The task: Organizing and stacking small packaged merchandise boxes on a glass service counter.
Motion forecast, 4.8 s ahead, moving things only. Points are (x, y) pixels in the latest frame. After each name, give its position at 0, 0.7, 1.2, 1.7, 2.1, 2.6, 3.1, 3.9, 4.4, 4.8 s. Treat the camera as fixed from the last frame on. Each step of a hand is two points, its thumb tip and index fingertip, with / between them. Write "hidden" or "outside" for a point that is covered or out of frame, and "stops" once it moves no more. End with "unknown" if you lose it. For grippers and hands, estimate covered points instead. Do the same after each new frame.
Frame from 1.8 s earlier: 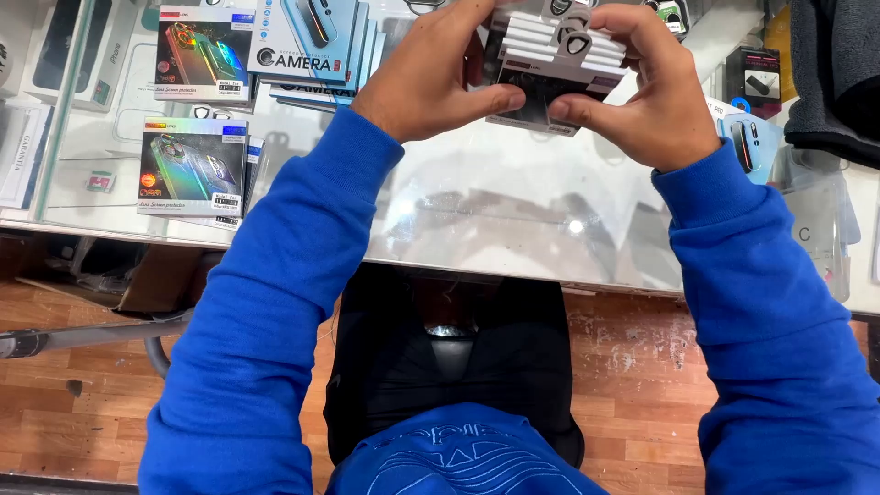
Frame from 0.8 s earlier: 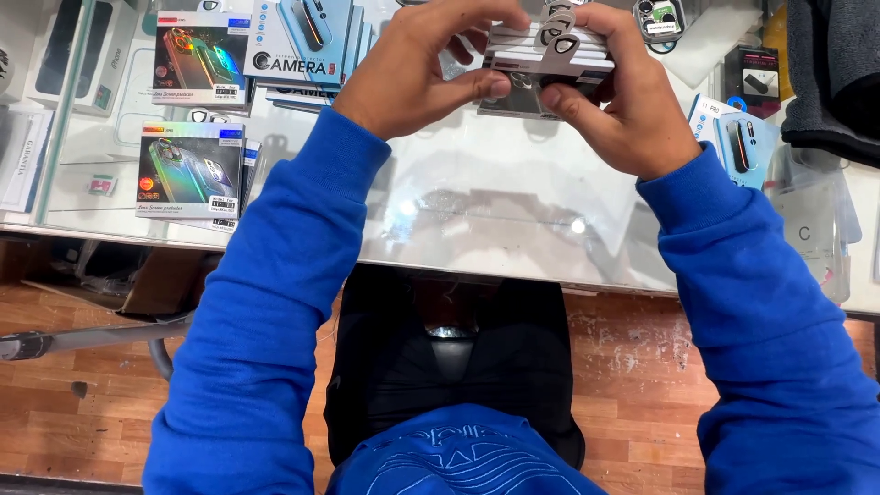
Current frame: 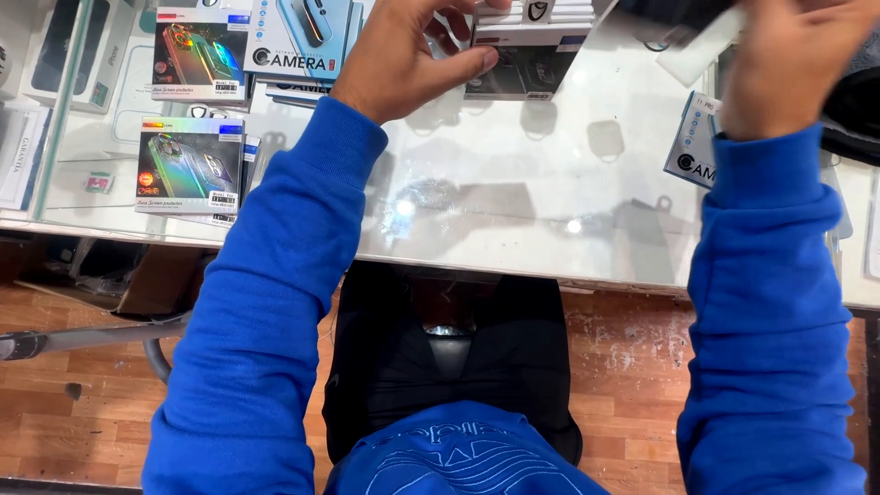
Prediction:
stack of lens protector boxes: (528, 48) (542, 59) (541, 59) (545, 60) (543, 58) (546, 56) (539, 46) (551, 56) (544, 63) (542, 64)
black and white lens protector box: (667, 19) (558, 18) hidden hidden hidden hidden hidden hidden hidden hidden
black and white lens protector box: hidden hidden (531, 82) (537, 82) (535, 84) (538, 80) (547, 54) (563, 8) hidden hidden
left hand: (491, 56)/(498, 9) (507, 69)/(516, 24) (512, 79)/(509, 27) (512, 74)/(512, 17) (511, 77)/(510, 21) (503, 73)/(508, 19) (501, 56)/(504, 15) (507, 66)/(507, 27) (505, 69)/(515, 12) (508, 74)/(514, 15)
right hand: outside (619, 21)/(591, 9) (550, 78)/(581, 10) (552, 78)/(580, 4) (548, 82)/(576, 5) (554, 74)/(587, 1) unknown

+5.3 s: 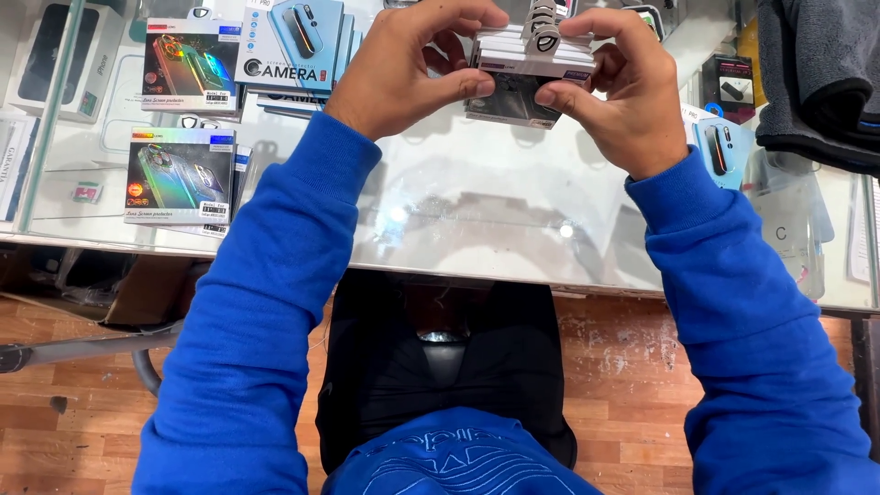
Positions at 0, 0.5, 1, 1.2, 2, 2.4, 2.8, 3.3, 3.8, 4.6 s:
stack of lens protector boxes: (528, 74) (527, 72) (515, 57) (518, 58) (530, 62) (526, 67) stops
black and white lens protector box: (520, 95) (519, 94) (545, 74) (618, 27) (546, 20) hidden hidden hidden hidden hidden
left hand: (496, 85)/(500, 25) (484, 92)/(495, 31) (483, 75)/(492, 22) (481, 65)/(491, 14) (481, 70)/(494, 21) (482, 72)/(491, 19) (480, 76)/(493, 28) (476, 85)/(497, 22) (486, 108)/(494, 35) (502, 101)/(511, 22)
right hand: (536, 90)/(571, 30) (536, 92)/(569, 28) (578, 62)/(591, 30) outside (599, 28)/(583, 23) (551, 81)/(568, 28) (540, 82)/(571, 28) (536, 85)/(558, 22) (525, 108)/(550, 9) (522, 103)/(549, 20)

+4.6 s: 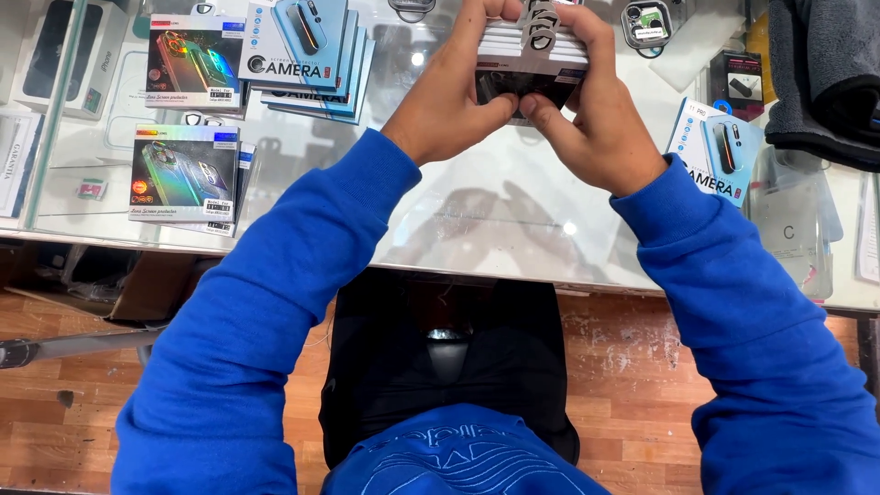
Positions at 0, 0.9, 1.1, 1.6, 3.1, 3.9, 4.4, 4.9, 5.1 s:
stack of lens protector boxes: (529, 66) (530, 69) (530, 69) (527, 74) (546, 50) (543, 78) (562, 99) (560, 109) (564, 110)
left hand: (510, 97)/(520, 15) (508, 101)/(523, 21) (504, 103)/(521, 14) (515, 87)/(515, 13) (540, 171)/outside (567, 153)/outside (572, 199)/(588, 16) (571, 160)/(591, 32) (581, 161)/(595, 34)
right hand: (530, 98)/(559, 13) (533, 104)/(557, 23) (540, 103)/(562, 18) (551, 85)/(559, 16) (588, 78)/outside (549, 82)/(542, 5) (553, 123)/outside (547, 134)/outside (553, 136)/outside

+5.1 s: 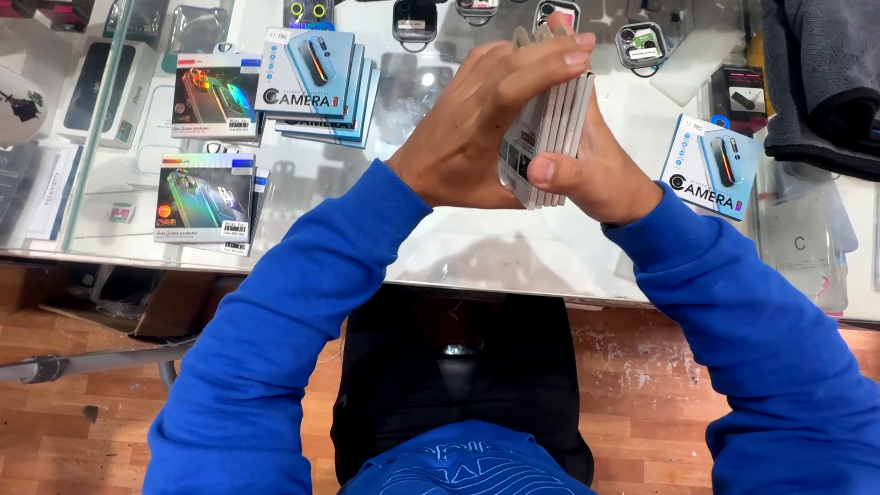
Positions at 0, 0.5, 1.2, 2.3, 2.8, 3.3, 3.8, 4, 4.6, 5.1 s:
stack of lens protector boxes: (550, 135) (528, 103) (542, 86) (533, 88) (557, 77) (550, 93) (555, 113) (559, 122) (570, 127) (564, 112)
left hand: (572, 180)/(573, 67) (536, 94)/(582, 43) (545, 196)/outside (528, 104)/(542, 14) (548, 165)/(500, 2) (565, 175)/(516, 3) (587, 192)/(554, 37) (587, 175)/(560, 50) (579, 181)/(574, 54) (544, 154)/(540, 10)
right hand: (537, 161)/(549, 26) (517, 122)/(549, 26) (571, 97)/(543, 46) (524, 112)/(554, 23) (580, 92)/(561, 35) (583, 93)/(542, 52) (548, 110)/(505, 111) (553, 81)/(516, 78) (579, 125)/(517, 82) (611, 98)/(539, 54)

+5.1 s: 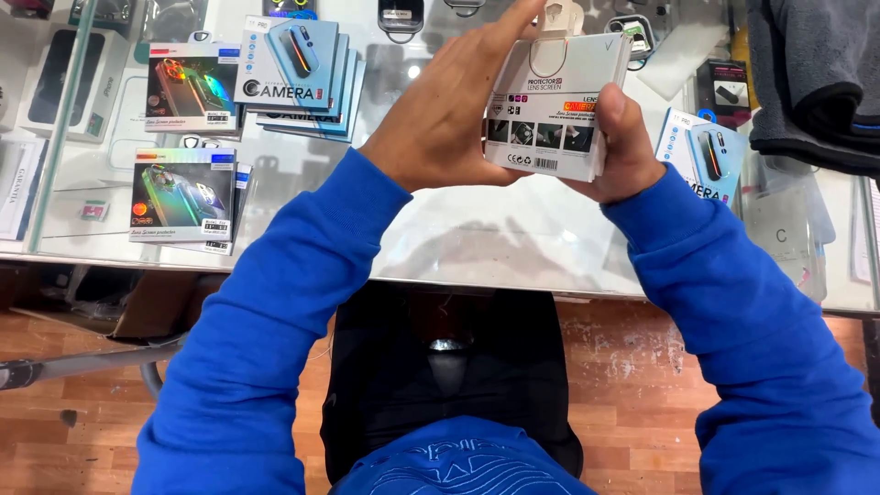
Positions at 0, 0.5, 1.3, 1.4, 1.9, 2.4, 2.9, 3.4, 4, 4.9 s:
stack of lens protector boxes: (555, 107) (537, 85) (537, 112) (532, 104) (549, 138) (548, 135) (550, 128) (537, 108) (527, 92) (537, 87)
left hand: (535, 150)/(532, 2) (521, 136)/(516, 7) (558, 163)/(539, 31) (552, 157)/(537, 26) (559, 168)/(564, 68) (556, 173)/(566, 65) (560, 187)/(566, 33) (532, 145)/(551, 18) (522, 144)/outside (540, 171)/outside
right hand: (604, 93)/(530, 48) (560, 73)/(566, 2) (528, 104)/(540, 23) (550, 89)/(549, 14) (551, 134)/(541, 15) (551, 128)/(539, 15) (554, 129)/(544, 18) (566, 107)/(521, 46) (539, 88)/(557, 27) (565, 82)/(573, 11)

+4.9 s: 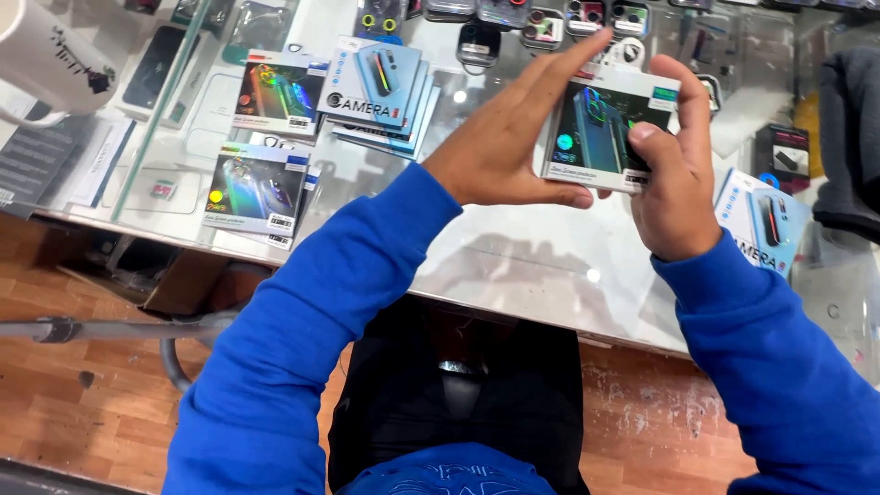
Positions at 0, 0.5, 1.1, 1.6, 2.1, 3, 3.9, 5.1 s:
left hand: (602, 211)/(599, 36) (598, 213)/(599, 49) (599, 218)/(602, 56) (599, 219)/(602, 57) (598, 218)/(602, 57) (598, 218)/(603, 63) stops
right hand: (638, 129)/(655, 65) (635, 143)/(644, 83) (634, 147)/(645, 89) stops

